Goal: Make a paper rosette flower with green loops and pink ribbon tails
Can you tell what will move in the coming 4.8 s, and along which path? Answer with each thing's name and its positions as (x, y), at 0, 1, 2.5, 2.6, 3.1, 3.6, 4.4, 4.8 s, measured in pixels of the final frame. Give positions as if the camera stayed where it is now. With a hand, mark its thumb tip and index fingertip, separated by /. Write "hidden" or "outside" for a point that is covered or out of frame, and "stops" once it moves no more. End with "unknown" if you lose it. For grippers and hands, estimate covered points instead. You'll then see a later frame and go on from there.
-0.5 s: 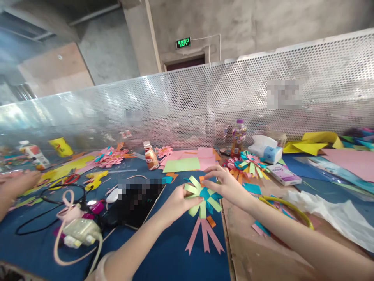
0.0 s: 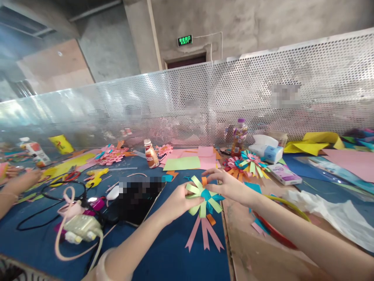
paper rosette with green loops and pink center: (205, 195) (206, 196) (206, 197) (202, 189) (200, 187) (200, 183) (198, 185) (199, 182)
left hand: (205, 199)/(202, 192) (206, 202)/(204, 193) (207, 201)/(204, 197) (201, 191)/(200, 188) (196, 191)/(200, 191) (188, 182)/(185, 168) (198, 190)/(196, 180) (184, 173)/(186, 170)
right hand: (205, 187)/(204, 187) (205, 189)/(205, 189) (205, 183)/(205, 185) (212, 169)/(209, 173) (208, 174)/(203, 181) (204, 183)/(204, 176) stops

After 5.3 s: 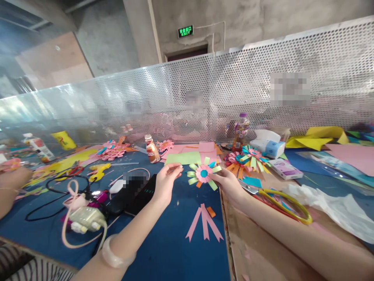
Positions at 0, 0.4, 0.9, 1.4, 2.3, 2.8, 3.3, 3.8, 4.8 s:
paper rosette with green loops and pink center: (203, 173) (206, 175) (208, 175) (207, 176) (202, 178) (201, 179) (200, 180) (197, 187) (196, 188)
left hand: (182, 167)/(180, 166) (184, 168)/(182, 165) (191, 171)/(190, 164) (148, 150)/(146, 169) (201, 184)/(198, 176) (200, 182)/(197, 177) (187, 167)/(193, 172) (195, 176)/(194, 180) (197, 177)/(195, 176)
right hand: (209, 174)/(208, 170) (211, 175)/(212, 174) (213, 174)/(215, 174) (212, 175)/(213, 174) (208, 178)/(210, 178) (208, 178)/(209, 177) (213, 188)/(208, 190) (213, 192)/(203, 197) (209, 193)/(201, 197)

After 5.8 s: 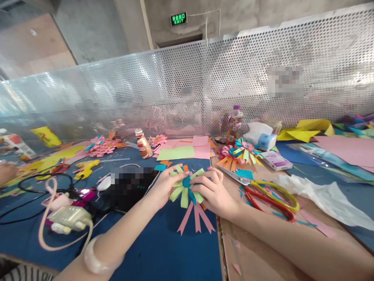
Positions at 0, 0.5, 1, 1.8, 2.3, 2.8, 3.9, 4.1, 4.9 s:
paper rosette with green loops and pink center: (187, 183) (191, 174) (193, 170) (193, 172) (196, 171) (195, 169) (196, 170) (195, 171) (199, 172)
yellow hot glue gun: (87, 168) (87, 168) (87, 168) (87, 168) (87, 168) (87, 168) (87, 168) (86, 166) (93, 162)
left hand: (190, 173)/(187, 169) (172, 158)/(183, 165) (190, 174)/(188, 169) (191, 178)/(189, 171) (140, 148)/(143, 146) (132, 154)/(129, 153) (125, 157)/(120, 158) (127, 149)/(125, 150) (116, 143)/(115, 142)
right hand: (198, 188)/(192, 191) (200, 176)/(201, 169) (201, 170)/(202, 166) (200, 171)/(201, 168) (201, 169)/(204, 168) (200, 169)/(203, 171) stops

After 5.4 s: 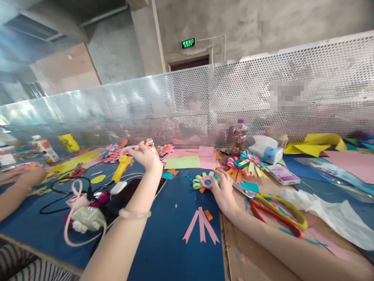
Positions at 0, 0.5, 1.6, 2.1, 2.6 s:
paper rosette with green loops and pink center: (207, 182) (211, 181) (194, 185) (194, 185) hidden
yellow hot glue gun: (122, 166) (157, 167) (170, 166) (184, 160) hidden
left hand: (142, 145)/(138, 143) (184, 145)/(181, 141) (215, 154)/(200, 145) (245, 171)/(235, 159) (218, 157)/(233, 170)
right hand: (213, 177)/(212, 172) (202, 191)/(196, 191) (166, 162)/(161, 165) (185, 158)/(182, 162) unknown

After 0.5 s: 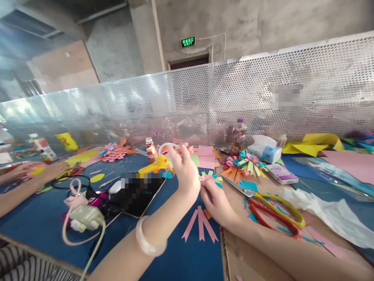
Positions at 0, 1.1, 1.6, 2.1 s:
paper rosette with green loops and pink center: (210, 180) (194, 183) (194, 183) hidden
yellow hot glue gun: (157, 165) (172, 164) (188, 157) hidden
left hand: (183, 144)/(181, 140) (215, 153)/(200, 143) (245, 170)/(235, 158) (218, 156)/(233, 168)
right hand: (201, 189)/(195, 190) (166, 161)/(160, 163) (185, 157)/(181, 161) unknown

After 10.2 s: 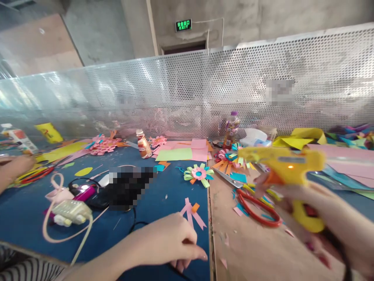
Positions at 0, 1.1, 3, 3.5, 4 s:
yellow hot glue gun: hidden (243, 198) (245, 205) (246, 207) (249, 206)
small orange paper piece: (195, 208) (200, 187) stops
left hand: (207, 248)/(189, 262) (198, 189)/(199, 187) stops

